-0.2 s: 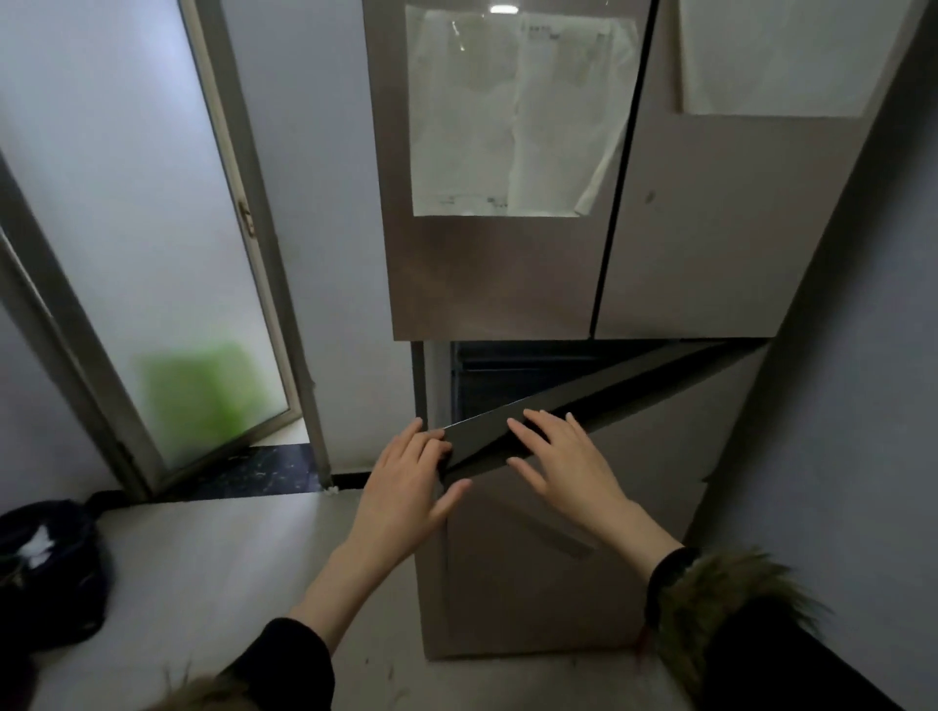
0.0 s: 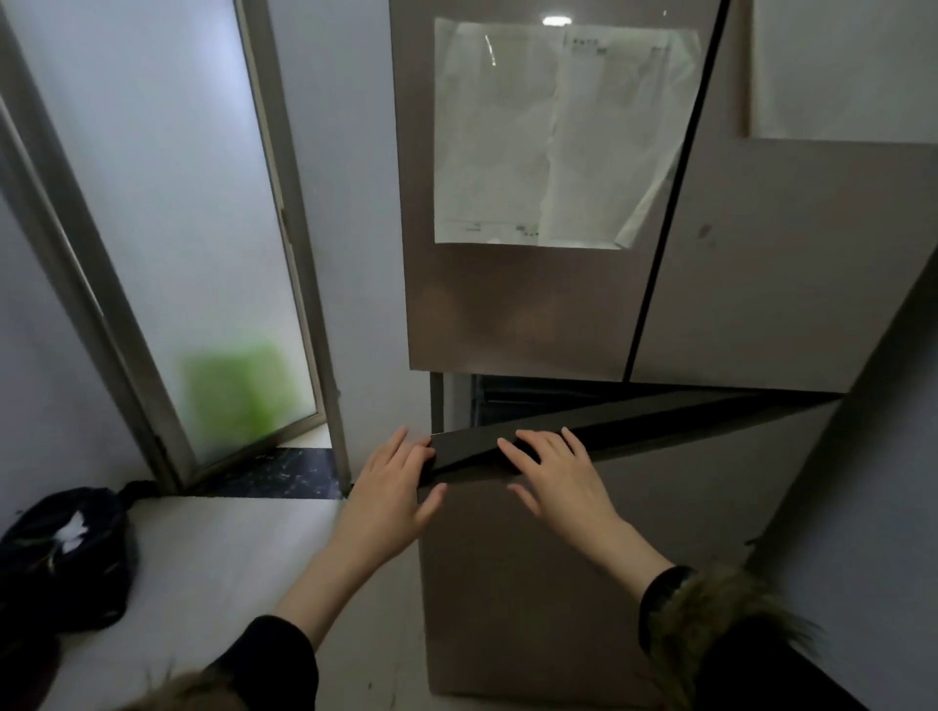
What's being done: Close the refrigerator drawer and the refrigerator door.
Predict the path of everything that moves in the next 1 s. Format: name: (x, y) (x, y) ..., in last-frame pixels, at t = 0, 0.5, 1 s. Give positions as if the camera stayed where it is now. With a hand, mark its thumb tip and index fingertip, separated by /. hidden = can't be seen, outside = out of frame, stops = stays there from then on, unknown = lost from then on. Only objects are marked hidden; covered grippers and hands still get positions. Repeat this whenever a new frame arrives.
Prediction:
brown refrigerator door with black top edge: (608, 520) (592, 451) (584, 436)
left hand: (451, 477)/(440, 440) (418, 427)/(421, 390) (421, 404)/(425, 334)
right hand: (517, 508)/(509, 454) (491, 424)/(500, 359) (503, 408)/(505, 351)

